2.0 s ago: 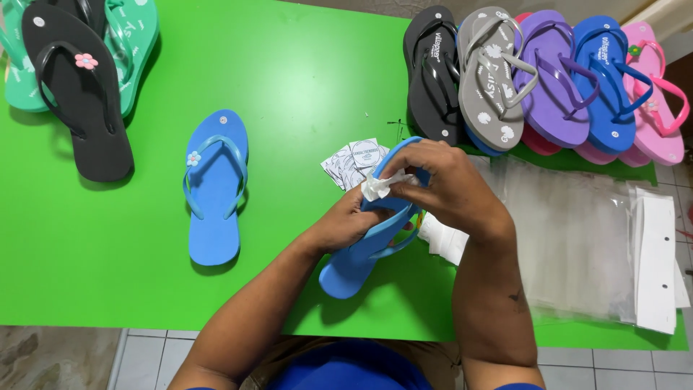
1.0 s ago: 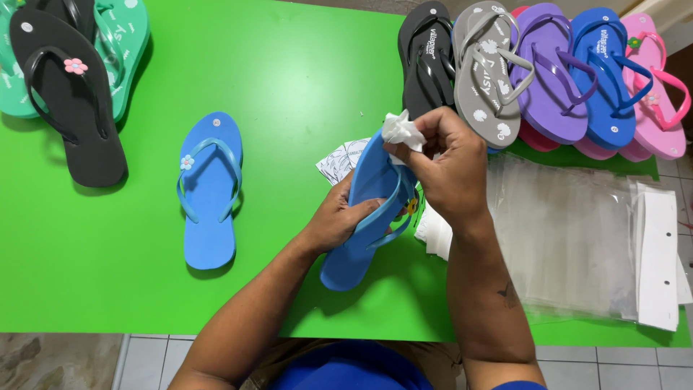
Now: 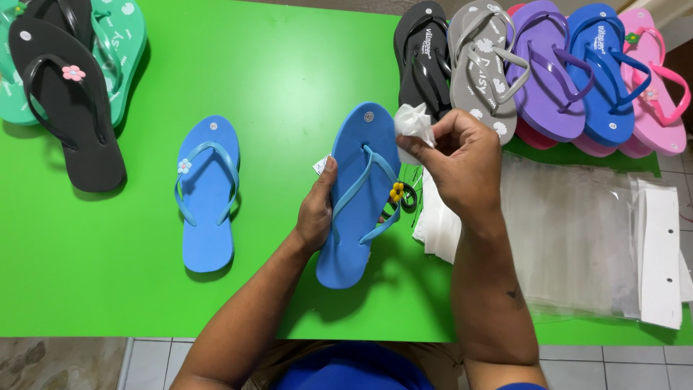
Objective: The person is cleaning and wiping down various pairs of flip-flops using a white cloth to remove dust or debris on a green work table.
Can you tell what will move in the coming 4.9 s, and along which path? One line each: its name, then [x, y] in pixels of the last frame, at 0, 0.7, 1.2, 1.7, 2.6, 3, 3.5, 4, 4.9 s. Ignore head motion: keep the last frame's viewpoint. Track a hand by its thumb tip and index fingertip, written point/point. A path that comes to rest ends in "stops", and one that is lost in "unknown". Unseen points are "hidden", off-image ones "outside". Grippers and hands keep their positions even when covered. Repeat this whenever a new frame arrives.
blue flip-flop with yellow flower: [360, 195] [336, 179] [327, 166] [307, 154] [289, 147] [316, 160] [330, 175] [339, 184] [353, 204]
crumpled white wiping cloth: [414, 128] [367, 168] [318, 170] [324, 184] [322, 235] [376, 160] [379, 153] [346, 190] [391, 149]
left hand: [359, 182]/[372, 158] [300, 161]/[328, 141] [295, 151]/[325, 135] [266, 147]/[292, 128] [263, 146]/[282, 124] [262, 161]/[286, 138] [293, 147]/[339, 141] [309, 159]/[341, 172] [339, 164]/[377, 164]
right hand: [400, 138]/[423, 140] [367, 182]/[374, 175] [331, 169]/[327, 173] [338, 189]/[328, 179] [339, 231]/[325, 231] [384, 182]/[366, 145] [371, 170]/[374, 149] [361, 180]/[359, 180] [385, 156]/[392, 144]

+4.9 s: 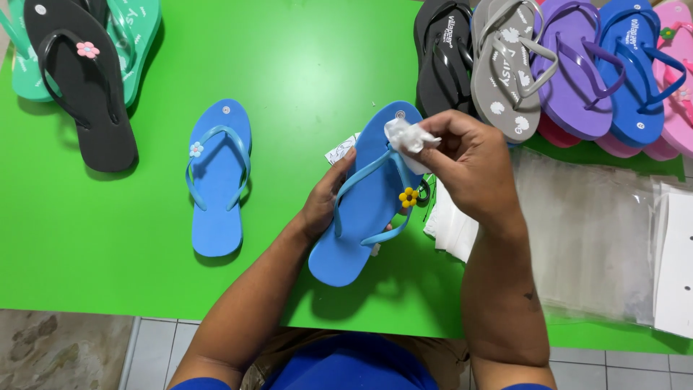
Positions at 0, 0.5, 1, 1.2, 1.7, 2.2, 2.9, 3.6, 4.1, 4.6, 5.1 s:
blue flip-flop with yellow flower: [366, 195] [351, 125] [319, 82] [323, 83] [329, 90] [384, 148] [328, 88] [346, 95] [384, 150] [395, 149] [388, 168]
crumpled white wiping cloth: [408, 140] [401, 151] [337, 197] [343, 215] [360, 236] [496, 94] [399, 137] [456, 115] [504, 95] [513, 82] [446, 133]
left hand: [354, 153]/[392, 154] [306, 94]/[346, 87] [280, 67]/[269, 23] [274, 51]/[329, 36] [282, 44]/[354, 53] [388, 119]/[400, 92] [306, 98]/[304, 52] [327, 56]/[348, 43] [393, 117]/[412, 95] [413, 121]/[444, 89] [410, 120]/[430, 98]
right hand: [402, 146]/[409, 134] [397, 154]/[403, 142] [349, 194]/[334, 187] [360, 209]/[338, 206] [374, 229]/[353, 234] [487, 87]/[496, 84] [383, 147]/[393, 136] [447, 117]/[472, 108] [488, 90]/[499, 86] [505, 91]/[505, 89] [457, 132]/[440, 114]

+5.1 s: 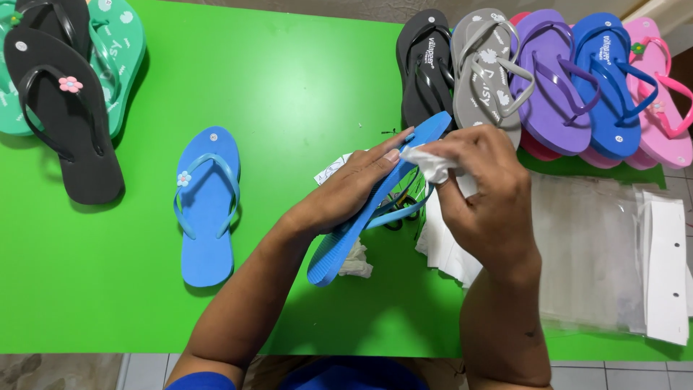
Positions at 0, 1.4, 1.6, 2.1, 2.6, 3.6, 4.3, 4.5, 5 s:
blue flip-flop with yellow flower: [377, 197] [299, 118] [313, 124] [295, 118] [304, 118] [387, 217] [408, 194] [408, 185] [451, 121]
blue flip-flop with white flower: [207, 206] [207, 206] [207, 206] [207, 206] [207, 206] [207, 206] [211, 198] [210, 194] [180, 120]
crumpled white wiping cloth: [432, 166] [376, 192] [368, 190] [339, 251] [357, 206] [378, 253] stops
left hand: [396, 152]/[415, 127] [247, 82]/[307, 84] [267, 89]/[339, 72] [238, 92]/[315, 60] [244, 95]/[270, 75] [393, 216]/[403, 200] [234, 174]/[188, 132] [233, 164]/[184, 129] [104, 57]/[116, 80]
right hand: [443, 164]/[425, 147] [373, 197]/[366, 185] [370, 192]/[357, 180] [352, 244]/[327, 246] [374, 213]/[342, 193] [425, 202]/[427, 191] [444, 192]/[448, 177] [447, 187]/[454, 166] [542, 133]/[576, 88]

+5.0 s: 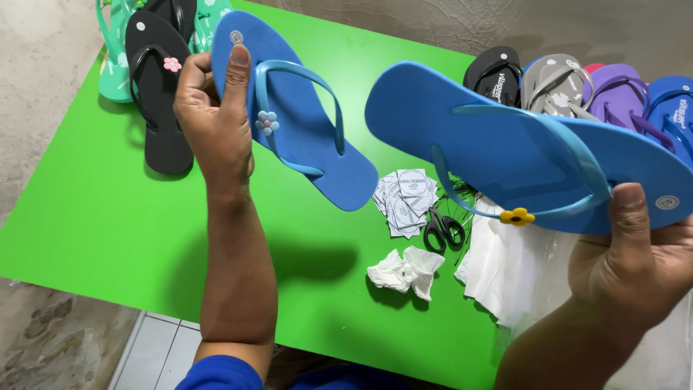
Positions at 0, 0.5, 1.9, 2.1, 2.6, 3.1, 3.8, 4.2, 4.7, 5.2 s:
blue flip-flop with yellow flower: [525, 157] [472, 146] [384, 118] [399, 130] [444, 126] [440, 122] stops
blue flip-flop with white flower: [290, 114] [316, 91] [364, 59] [399, 83] [450, 94] [443, 96] stops
black flip-flop with pink flower: [161, 92] [161, 92] [161, 92] [161, 92] [161, 92] [161, 92] [161, 92] [161, 93] [298, 167] [298, 167]
black flip-flop with green flower: [177, 15] [177, 15] [177, 15] [177, 15] [177, 15] [177, 15] [177, 15] [177, 15] [177, 15] [167, 46]
left hand: [238, 50]/[237, 70] [252, 69]/[254, 69] [376, 89]/[356, 67] [396, 95]/[384, 78] [441, 79]/[440, 91] [375, 103]/[384, 101] [211, 162]/[191, 152] [187, 145]/[110, 129] [251, 169]/[216, 133] [193, 80]/[133, 70]
right hand: [630, 184]/[673, 147] [561, 168]/[570, 159] [411, 272]/[408, 267] [406, 266]/[405, 263] [414, 258]/[409, 257] [411, 257]/[407, 258] [421, 246]/[414, 252] [409, 253]/[408, 256] [409, 254]/[408, 256] [408, 248]/[408, 254]

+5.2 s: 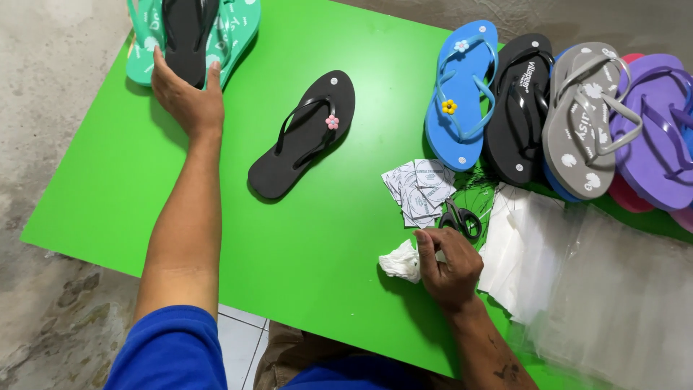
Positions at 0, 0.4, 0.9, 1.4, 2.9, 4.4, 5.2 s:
crumpled white wiping cloth: [418, 258] [418, 258] [418, 258] [418, 258] [432, 266] [471, 202] [440, 176]
black flip-flop with green flower: [189, 27] [227, 46] [265, 121] [444, 223] [391, 97] [431, 148] [419, 129]
left hand: [214, 62]/[156, 50] [236, 97]/[199, 76] [271, 173]/[225, 150] [403, 282]/[373, 252] [373, 62]/[418, 64] [444, 119]/[449, 134] [420, 102]/[435, 104]
right hand: [419, 235]/[419, 241] [419, 236]/[418, 239] [417, 237]/[414, 244] [464, 250]/[452, 232] [436, 276]/[428, 260] [464, 193]/[465, 162] [450, 178]/[442, 158]

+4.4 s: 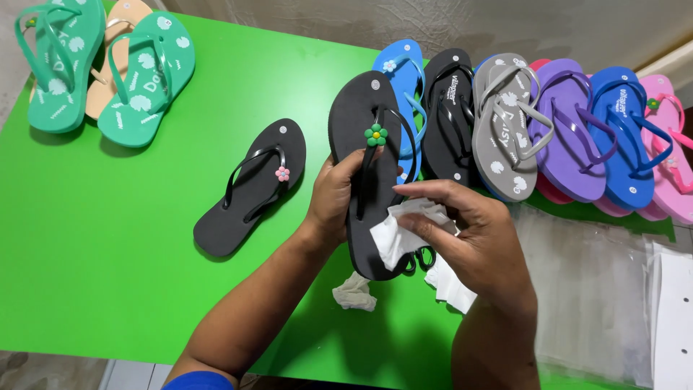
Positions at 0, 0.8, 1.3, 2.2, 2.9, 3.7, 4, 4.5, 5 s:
crumpled white wiping cloth: [409, 230] [377, 207] [478, 180] [452, 185] [457, 184] [458, 175] [474, 189] [477, 189] [527, 163]
black flip-flop with green flower: [370, 173] [353, 156] [388, 165] [419, 196] [418, 195] [421, 200] [416, 196] [427, 222] [427, 216]
left hand: [376, 147]/[383, 161] [348, 135]/[364, 134] [419, 189]/[403, 153] [441, 220]/[435, 162] [443, 224]/[436, 155] [454, 230]/[449, 161] [453, 243]/[440, 163] [435, 261]/[456, 200] [432, 258]/[442, 217]
right hand: [401, 223]/[397, 192] [386, 208]/[375, 191] [465, 187]/[483, 173] [446, 179]/[444, 174] [449, 174]/[451, 172] [451, 172]/[459, 171] [452, 193]/[480, 184] [464, 181]/[477, 189] [504, 156]/[534, 167]

